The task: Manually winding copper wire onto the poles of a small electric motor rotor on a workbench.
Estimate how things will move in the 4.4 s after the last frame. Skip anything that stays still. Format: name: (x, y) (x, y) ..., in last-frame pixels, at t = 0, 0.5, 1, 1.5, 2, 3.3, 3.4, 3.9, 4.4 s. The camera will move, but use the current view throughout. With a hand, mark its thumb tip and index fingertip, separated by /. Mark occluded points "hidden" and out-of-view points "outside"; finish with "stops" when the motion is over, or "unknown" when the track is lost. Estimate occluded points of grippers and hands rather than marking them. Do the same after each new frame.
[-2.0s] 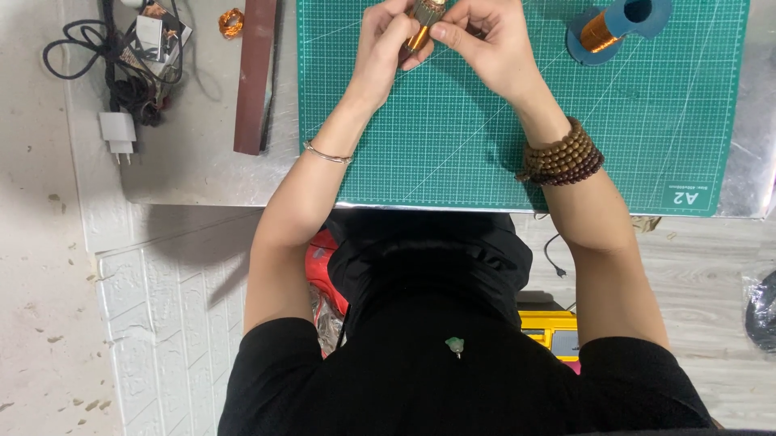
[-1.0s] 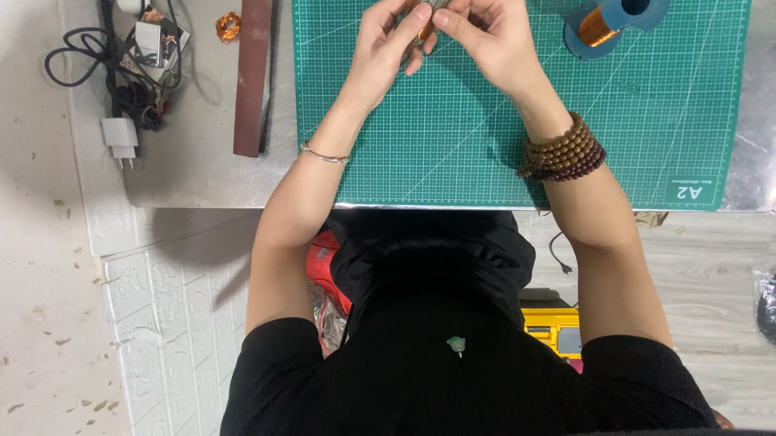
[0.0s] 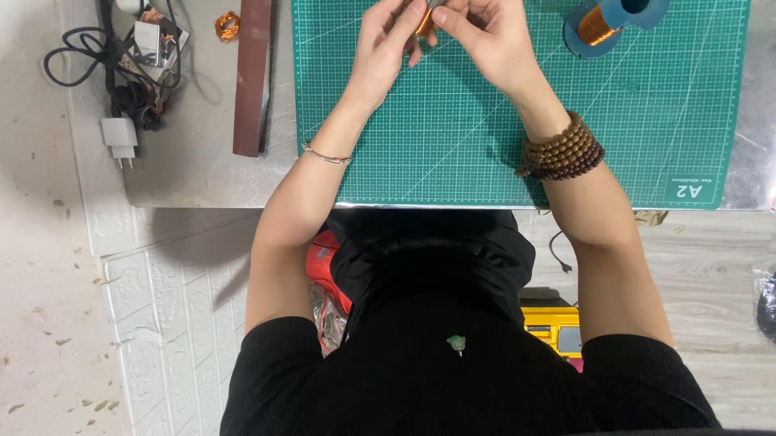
left hand: (423, 5)/(438, 8) (415, 23)/(437, 11) (412, 21)/(438, 12) (422, 21)/(437, 20) (422, 26)/(430, 28) (420, 6)/(430, 32) (428, 10)/(434, 16) (424, 11)/(433, 22) (418, 24)/(418, 23)
right hand: (436, 12)/(449, 28) (426, 21)/(431, 44) (425, 26)/(433, 44) (432, 29)/(433, 45) (429, 31)/(433, 45) unknown

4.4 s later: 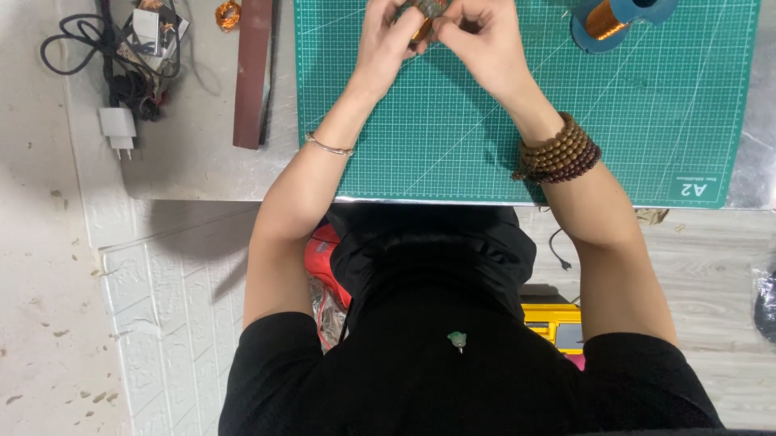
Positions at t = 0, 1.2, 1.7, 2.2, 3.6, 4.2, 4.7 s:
left hand: (424, 15)/(424, 13) (424, 21)/(416, 33) (429, 6)/(431, 25) (431, 2)/outside outside/(438, 20) (438, 2)/(452, 3) outside/(437, 17)
right hand: (433, 20)/(434, 41) (435, 23)/(438, 42) (438, 16)/(433, 35) (449, 7)/(444, 34) (439, 17)/(437, 41) (442, 17)/(439, 37) (444, 13)/(436, 22)

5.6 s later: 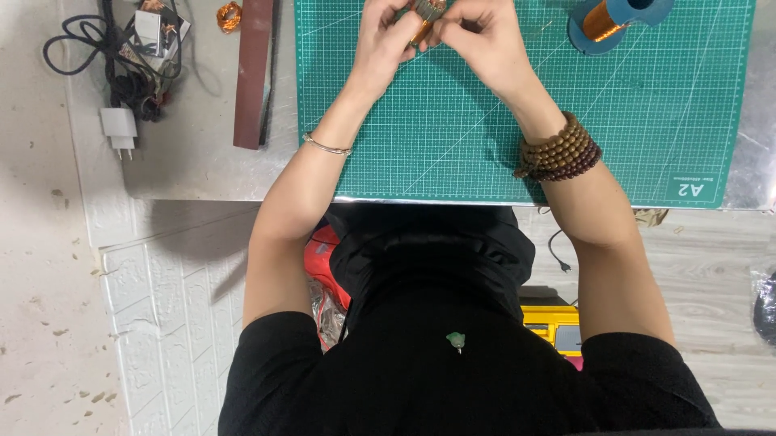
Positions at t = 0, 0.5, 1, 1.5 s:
left hand: (422, 17)/(418, 34) (423, 24)/(420, 35) outside/(432, 30) (423, 0)/outside
right hand: (434, 23)/(426, 45) (431, 24)/(427, 43) (435, 21)/(425, 44) (444, 11)/(442, 28)

